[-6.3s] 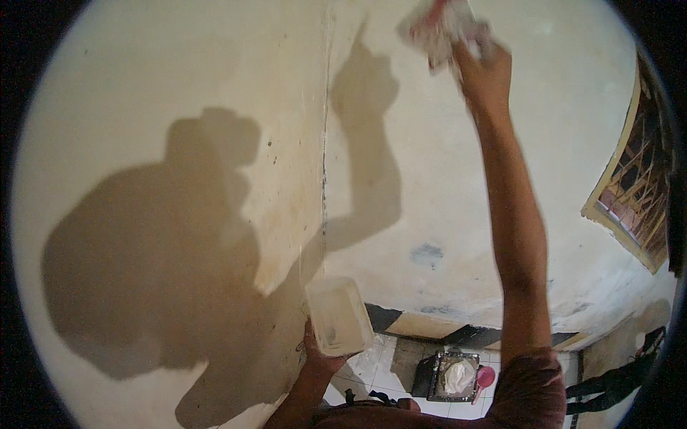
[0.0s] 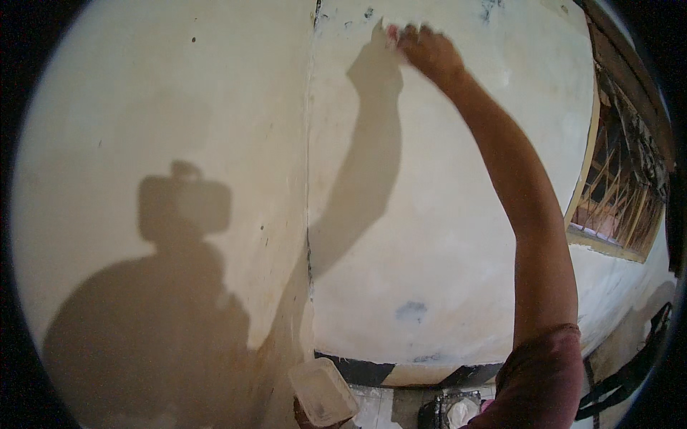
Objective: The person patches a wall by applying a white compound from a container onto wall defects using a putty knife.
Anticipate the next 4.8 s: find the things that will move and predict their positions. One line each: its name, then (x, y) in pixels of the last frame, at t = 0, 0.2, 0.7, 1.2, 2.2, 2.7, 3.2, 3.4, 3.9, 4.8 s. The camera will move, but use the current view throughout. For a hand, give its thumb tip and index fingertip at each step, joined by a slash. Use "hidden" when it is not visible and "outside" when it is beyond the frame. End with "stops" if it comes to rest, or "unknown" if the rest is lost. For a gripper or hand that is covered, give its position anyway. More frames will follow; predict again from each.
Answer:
translucent rectangular plastic container: (323, 393) (324, 394) (321, 396) (325, 394) (330, 392) (332, 393) (336, 388) (335, 386) (333, 387) (355, 388)
red putty knife smeared with white compound: (398, 35) (386, 170) (343, 62) (521, 111) (492, 93) (458, 216) (503, 123) (468, 240) (514, 84) (446, 202)
left hand: (295, 401)/(315, 381) (296, 400)/(316, 381) (295, 400)/(315, 379) (296, 401)/(316, 379) (302, 393)/(325, 375) (303, 395)/(325, 378) (307, 392)/(327, 377) (308, 390)/(332, 376) (305, 388)/(328, 373) (327, 391)/(352, 376)
right hand: (406, 55)/(400, 41) (385, 186)/(372, 164) (357, 82)/(341, 69) (530, 126)/(520, 107) (499, 116)/(495, 96) (460, 232)/(457, 213) (501, 143)/(498, 126) (465, 252)/(465, 234) (516, 103)/(514, 92) (434, 222)/(437, 208)

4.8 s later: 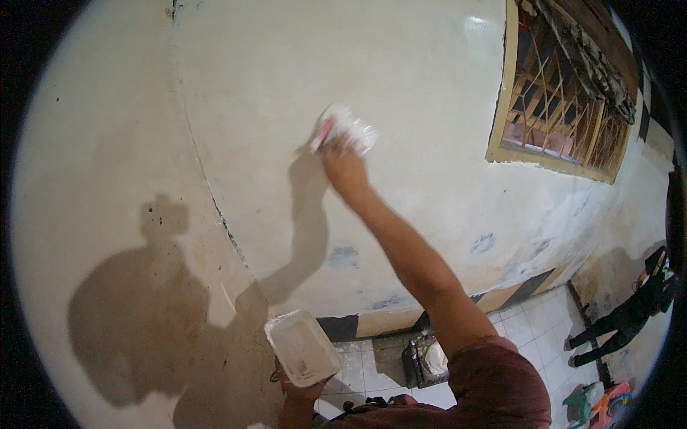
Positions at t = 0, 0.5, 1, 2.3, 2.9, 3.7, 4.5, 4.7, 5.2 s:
translucent rectangular plastic container: (303, 347) (304, 343) (315, 338) hidden hidden hidden hidden hidden hidden
red putty knife smeared with white compound: (343, 133) (388, 13) (379, 163) outside (253, 118) (205, 15) (452, 12) outside (298, 137)
left hand: (274, 356)/(298, 335) (276, 348)/(300, 329) (281, 342)/(312, 324) unknown
right hand: (334, 157)/(335, 142) (401, 27)/(395, 24) (387, 182)/(379, 169) (282, 3)/(279, 0) (266, 140)/(243, 126) (208, 29)/(206, 25) (466, 22)/(435, 5) (333, 0)/outside (301, 158)/(284, 140)

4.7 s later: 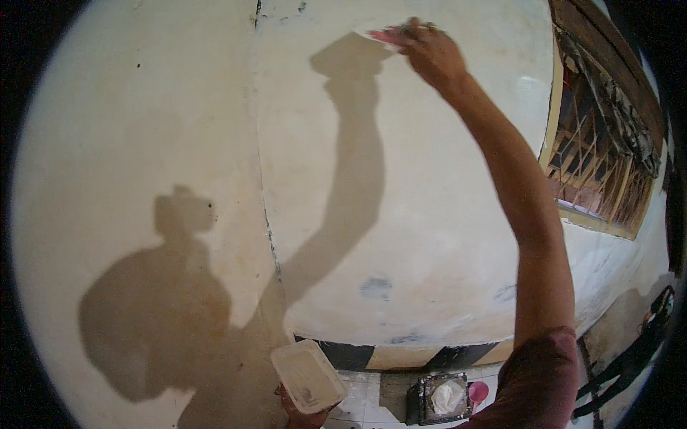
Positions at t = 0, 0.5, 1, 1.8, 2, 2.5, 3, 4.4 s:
translucent rectangular plastic container: hidden hidden hidden (295, 377) (298, 375) (308, 373) (313, 374) (357, 353)
red putty knife smeared with white compound: (393, 35) (360, 167) (328, 35) (416, 72) (448, 148) (467, 157) (494, 115) (372, 348)
right hand: (410, 45)/(393, 29) (360, 187)/(348, 168) (342, 46)/(337, 42) (423, 101)/(416, 85) (448, 174)/(442, 154) (455, 189)/(458, 171) (474, 132)/(478, 130) (388, 340)/(384, 346)

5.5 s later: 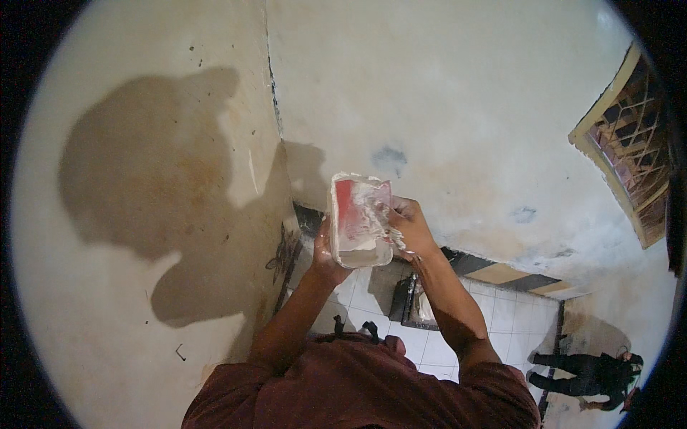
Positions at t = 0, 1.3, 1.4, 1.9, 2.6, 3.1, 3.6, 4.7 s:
translucent rectangular plastic container: (360, 221) (302, 222) (303, 220) (299, 222) (297, 218) (316, 218) hidden hidden
red putty knife smeared with white compound: (365, 211) hidden hidden hidden hidden hidden hidden outside
left hand: (326, 216)/(357, 207) (278, 239)/(299, 210) (276, 237)/(299, 209) (266, 235)/(294, 211) (264, 229)/(293, 205) (278, 226)/(309, 204) unknown

